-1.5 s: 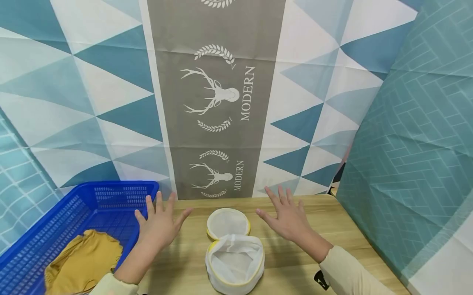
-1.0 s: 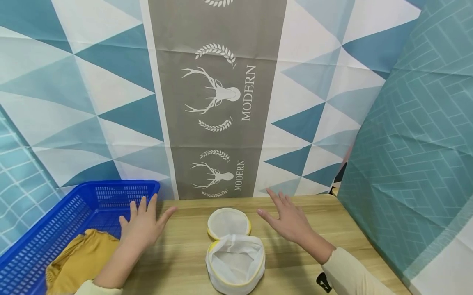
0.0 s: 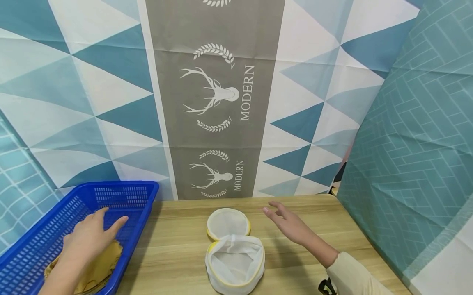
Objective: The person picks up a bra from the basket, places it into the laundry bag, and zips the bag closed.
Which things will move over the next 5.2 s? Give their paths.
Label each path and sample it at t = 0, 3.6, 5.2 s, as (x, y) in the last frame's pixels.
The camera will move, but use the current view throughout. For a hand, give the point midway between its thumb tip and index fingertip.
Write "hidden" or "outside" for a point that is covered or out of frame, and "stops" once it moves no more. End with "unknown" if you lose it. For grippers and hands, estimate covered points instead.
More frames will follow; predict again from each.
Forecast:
right hand: (262, 207) (252, 250) (251, 249)

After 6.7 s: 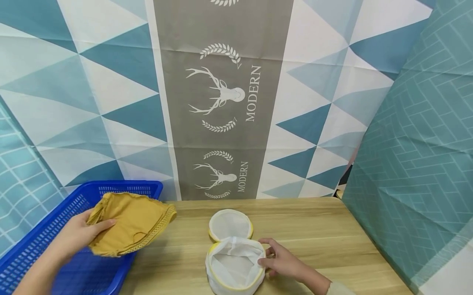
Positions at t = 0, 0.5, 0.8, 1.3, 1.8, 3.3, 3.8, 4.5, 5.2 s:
mustard yellow underwear: (132, 223) (155, 222) (166, 222) (183, 228) (204, 231) (237, 242) (236, 245) (236, 251) (235, 255)
white mesh laundry bag with yellow trim: (234, 256) (235, 257) (235, 257) (234, 257) (235, 262) (234, 277) (235, 278) (234, 282) (234, 283)
left hand: (104, 216) (131, 214) (142, 215) (157, 219) (179, 220) (215, 232) (217, 232) (219, 235) (218, 238)

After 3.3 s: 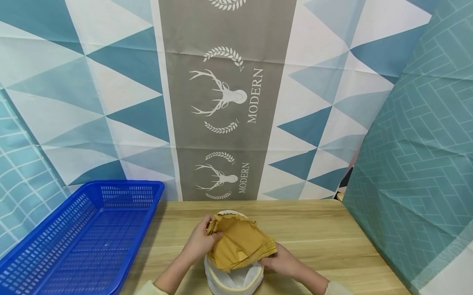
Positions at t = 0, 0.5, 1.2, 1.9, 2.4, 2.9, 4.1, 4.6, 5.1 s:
mustard yellow underwear: (238, 242) (237, 245) (237, 251) (235, 255) (236, 258) (236, 258) (236, 256) (234, 254) (233, 253)
left hand: (217, 232) (218, 232) (220, 235) (219, 238) (219, 242) (219, 242) (220, 239) (216, 238) (207, 239)

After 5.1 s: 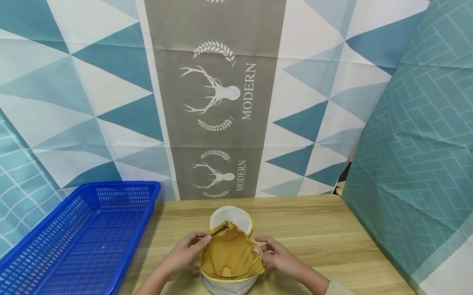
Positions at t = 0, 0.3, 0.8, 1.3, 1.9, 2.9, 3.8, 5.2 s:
left hand: (204, 239) (204, 242) (204, 246) (204, 245) (203, 246) (206, 251) (208, 255) (221, 255)
right hand: (255, 251) (253, 255) (246, 251) (242, 253) (244, 260) (242, 249) (247, 243) (238, 256)

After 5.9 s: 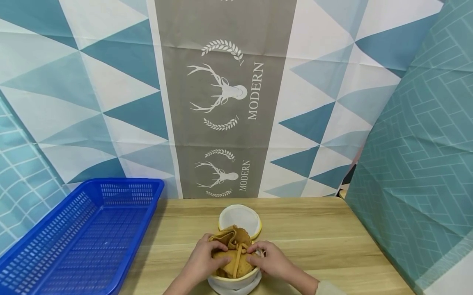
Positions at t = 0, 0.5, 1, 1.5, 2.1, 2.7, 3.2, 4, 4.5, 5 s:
mustard yellow underwear: (234, 254) (235, 255) (234, 255) (232, 255) (231, 254) (232, 255) (233, 257) (232, 258) (232, 261) (231, 264)
white mesh laundry bag with yellow trim: (235, 279) (236, 281) (235, 281) (234, 280) (233, 280) (234, 280) (234, 279) (235, 279) (235, 280) (234, 259)
left hand: (226, 260) (226, 264) (224, 263) (212, 261) (204, 246) (215, 242) (218, 257) (222, 252) (222, 255) (212, 256)
right hand: (241, 259) (244, 255) (242, 254) (241, 256) (241, 257) (241, 256) (245, 244) (238, 247) (238, 254) (237, 257)

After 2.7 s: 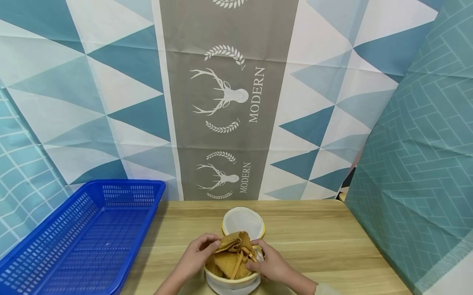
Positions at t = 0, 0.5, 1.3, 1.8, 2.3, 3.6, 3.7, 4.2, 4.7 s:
mustard yellow underwear: (233, 256) (233, 258) (233, 259) (233, 262) (232, 265) (231, 267) (230, 267) (233, 268) (237, 267)
white mesh laundry bag with yellow trim: (234, 281) (235, 280) (235, 280) (236, 281) (235, 260) (232, 260) (233, 260) (232, 260) (237, 258)
left hand: (216, 243) (219, 258) (223, 253) (223, 256) (213, 257) (206, 264) (206, 263) (209, 256) (229, 255)
right hand: (241, 257) (246, 246) (239, 248) (239, 255) (238, 259) (236, 265) stops

